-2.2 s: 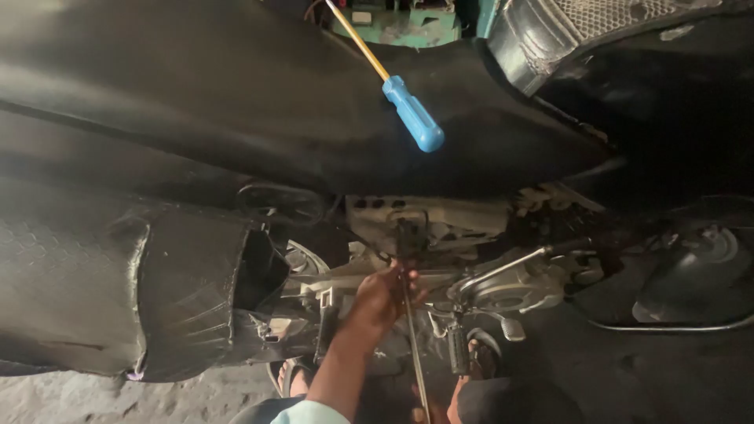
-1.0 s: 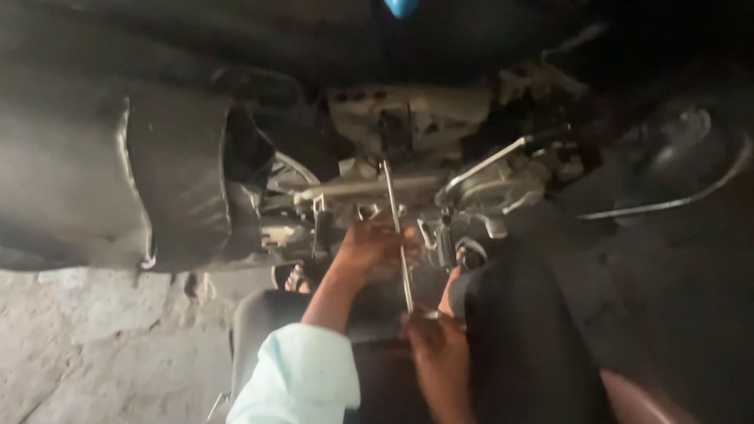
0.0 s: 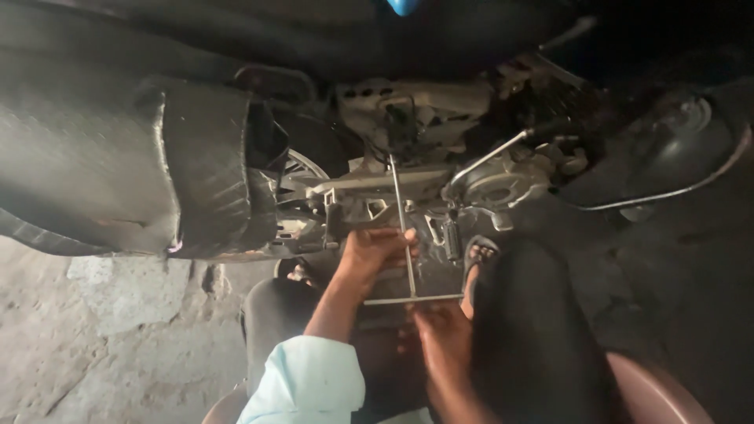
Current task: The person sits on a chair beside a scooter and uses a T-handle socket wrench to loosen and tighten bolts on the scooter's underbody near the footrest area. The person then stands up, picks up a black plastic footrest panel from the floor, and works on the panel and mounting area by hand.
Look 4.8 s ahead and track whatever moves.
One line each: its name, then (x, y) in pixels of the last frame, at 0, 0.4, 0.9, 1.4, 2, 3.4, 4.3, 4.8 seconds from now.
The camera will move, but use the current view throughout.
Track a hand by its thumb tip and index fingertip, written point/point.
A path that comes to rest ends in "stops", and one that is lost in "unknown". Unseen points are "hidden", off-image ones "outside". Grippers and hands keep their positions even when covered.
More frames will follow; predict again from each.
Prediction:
left hand: (410, 236)/(405, 236) (418, 235)/(412, 233) (411, 242)/(421, 237) (407, 243)/(415, 241) (405, 236)/(410, 234) (409, 229)/(413, 230) (405, 227)/(408, 227) (410, 232)/(397, 223)
right hand: (416, 309)/(419, 309) (417, 300)/(415, 297) (425, 304)/(412, 326) (436, 303)/(420, 323) (431, 309)/(416, 323) (427, 305)/(413, 313) (427, 271)/(428, 277) (406, 256)/(405, 252)

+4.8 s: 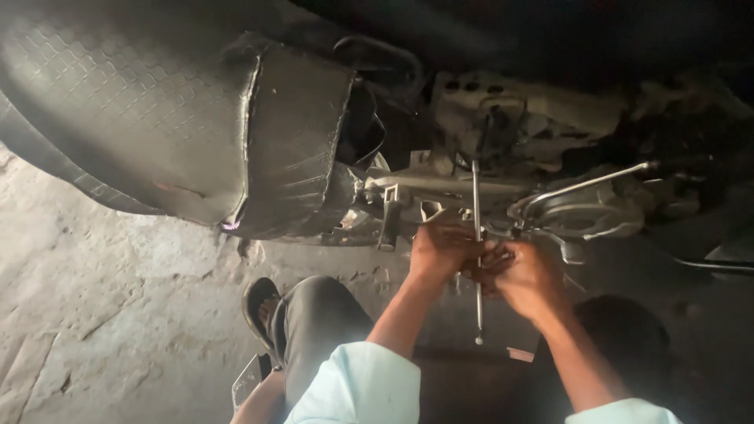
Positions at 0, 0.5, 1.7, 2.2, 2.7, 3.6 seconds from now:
metal T-handle socket wrench: (478, 247) (473, 254) (475, 258) (473, 260) stops
left hand: (489, 245)/(472, 231) (472, 234)/(478, 231) (478, 231)/(481, 239) (480, 232)/(477, 236) (460, 249)/(466, 265) (474, 233)/(481, 235)
right hand: (476, 269)/(476, 264) (479, 273)/(467, 265) (470, 272)/(466, 273) (470, 273)/(468, 280) (477, 270)/(469, 268) (467, 282)/(459, 272)

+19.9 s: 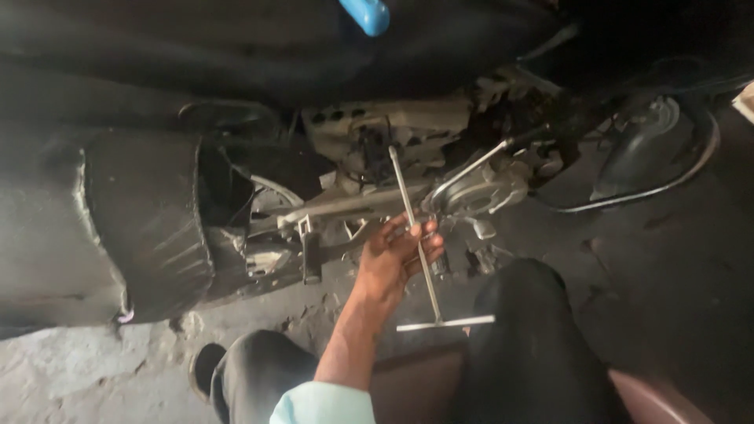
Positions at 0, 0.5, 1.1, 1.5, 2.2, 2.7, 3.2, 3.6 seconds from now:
left hand: (413, 228)/(409, 215) (407, 233)/(407, 219) (414, 228)/(412, 212) (415, 233)/(414, 218) (414, 232)/(417, 215) (415, 226)/(424, 206) (420, 227)/(431, 212) (424, 234)/(431, 218)

